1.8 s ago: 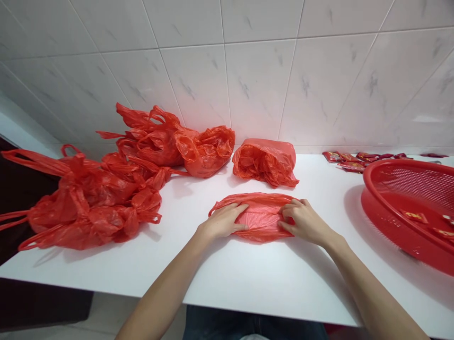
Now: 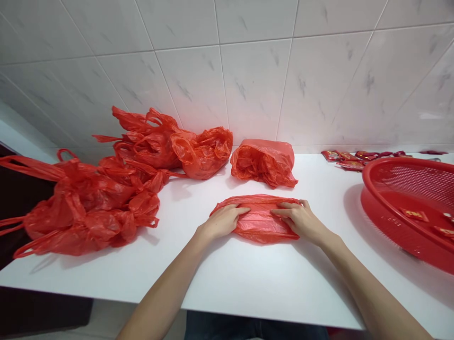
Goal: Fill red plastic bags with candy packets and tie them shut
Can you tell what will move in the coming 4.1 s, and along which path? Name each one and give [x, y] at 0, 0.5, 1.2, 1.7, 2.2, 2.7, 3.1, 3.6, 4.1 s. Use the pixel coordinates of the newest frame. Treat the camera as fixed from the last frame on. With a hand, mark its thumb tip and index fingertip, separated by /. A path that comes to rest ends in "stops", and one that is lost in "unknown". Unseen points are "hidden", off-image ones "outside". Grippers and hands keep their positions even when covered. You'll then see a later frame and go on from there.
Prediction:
red plastic bag: [261, 218] [258, 220] [259, 222] [260, 221] [260, 221] [260, 220] [258, 206] [256, 207] [263, 218]
left hand: [235, 217]/[252, 209] [261, 232]/[259, 213] [258, 224]/[255, 213] [255, 220]/[259, 208] [253, 222]/[257, 209] [255, 217]/[263, 217] [247, 210]/[252, 211] [247, 212]/[249, 215] [252, 214]/[259, 217]
right hand: [289, 214]/[272, 217] [265, 229]/[261, 213] [265, 239]/[265, 211] [265, 222]/[264, 208] [266, 223]/[267, 205] [262, 218]/[264, 201] [261, 218]/[264, 200] [269, 213]/[264, 203] [272, 217]/[262, 209]

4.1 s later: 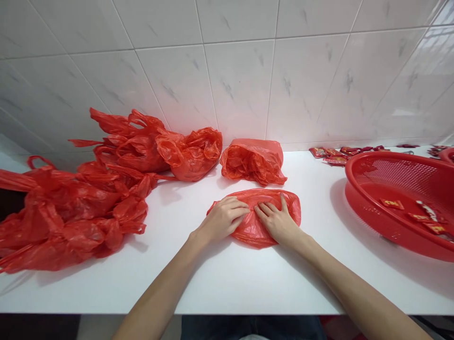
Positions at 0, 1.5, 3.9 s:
red plastic bag: [255, 217] [256, 212] [255, 206]
left hand: [243, 214]/[250, 216] [236, 210]/[240, 208] unknown
right hand: [263, 216]/[253, 208] [269, 209]/[263, 207] unknown

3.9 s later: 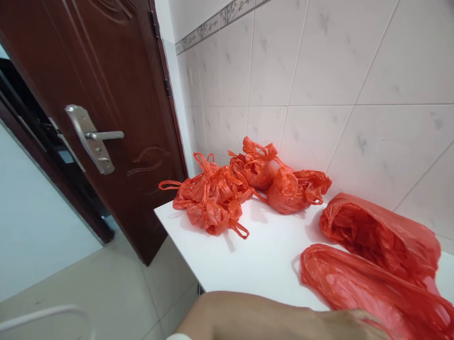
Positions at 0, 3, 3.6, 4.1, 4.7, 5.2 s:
handful of small candy packets: hidden hidden hidden hidden [439, 309] outside

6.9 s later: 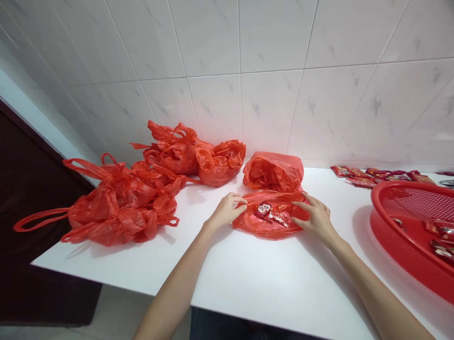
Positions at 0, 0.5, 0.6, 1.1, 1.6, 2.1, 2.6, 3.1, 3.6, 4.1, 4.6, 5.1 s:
red plastic bag: [271, 214] [271, 214] [271, 212] [271, 211] [275, 214] [275, 213] [264, 195] [268, 193] [272, 208] stops
left hand: [243, 207]/[247, 203] [237, 209]/[241, 193] [236, 206]/[240, 192] [238, 194]/[237, 190] [250, 203]/[251, 200] [281, 190]/[280, 191] [268, 159]/[264, 166] [248, 155]/[244, 147] [266, 185]/[277, 180] [271, 171]/[279, 169] [277, 178]/[285, 169] [271, 169]/[271, 168]
right hand: [292, 214]/[290, 204] [298, 219]/[293, 197] [301, 217]/[295, 202] [300, 213]/[299, 215] [303, 196]/[300, 198] [276, 174]/[266, 173] [262, 193]/[265, 158] [304, 156]/[295, 168] [285, 166]/[286, 169] [269, 195]/[277, 195] [272, 198]/[286, 199] [265, 177]/[280, 192]

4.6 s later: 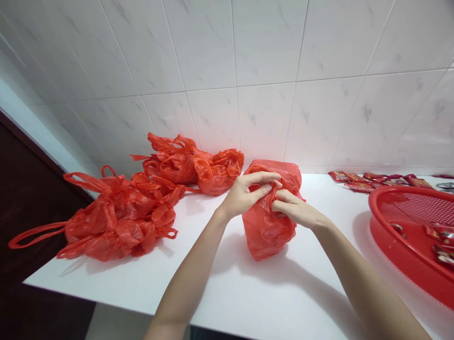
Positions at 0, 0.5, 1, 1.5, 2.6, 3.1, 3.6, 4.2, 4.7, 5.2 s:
red plastic bag: [268, 225] [267, 222] [271, 221] [273, 225] [275, 223] [274, 223] [275, 218] [274, 219] [265, 215] [266, 218]
left hand: [273, 187]/[281, 179] [268, 179]/[268, 177] [268, 184]/[270, 175] [279, 202]/[300, 193] [276, 205]/[281, 174] [275, 197]/[279, 180] [274, 186]/[274, 179] [266, 181]/[262, 175] [252, 182]/[246, 179] [252, 184]/[245, 181]
right hand: [270, 208]/[284, 209] [262, 187]/[278, 201] [272, 178]/[278, 194] [274, 184]/[284, 194] [274, 187]/[272, 191] [275, 186]/[275, 190] [278, 180]/[276, 187] [282, 187]/[282, 191] [292, 215]/[291, 224] [304, 228]/[307, 238]

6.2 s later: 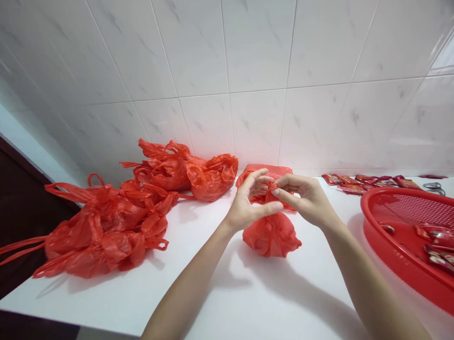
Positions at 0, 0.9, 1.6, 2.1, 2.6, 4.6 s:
red plastic bag: [270, 233] [291, 200] [274, 226] [280, 231] [281, 220] hidden
left hand: [282, 206]/[272, 175] [302, 229]/[304, 236] unknown
right hand: [271, 190]/[273, 195] [295, 172]/[300, 175] [289, 178]/[296, 179] [288, 179]/[294, 181] [287, 181]/[293, 182] [275, 253]/[279, 261]

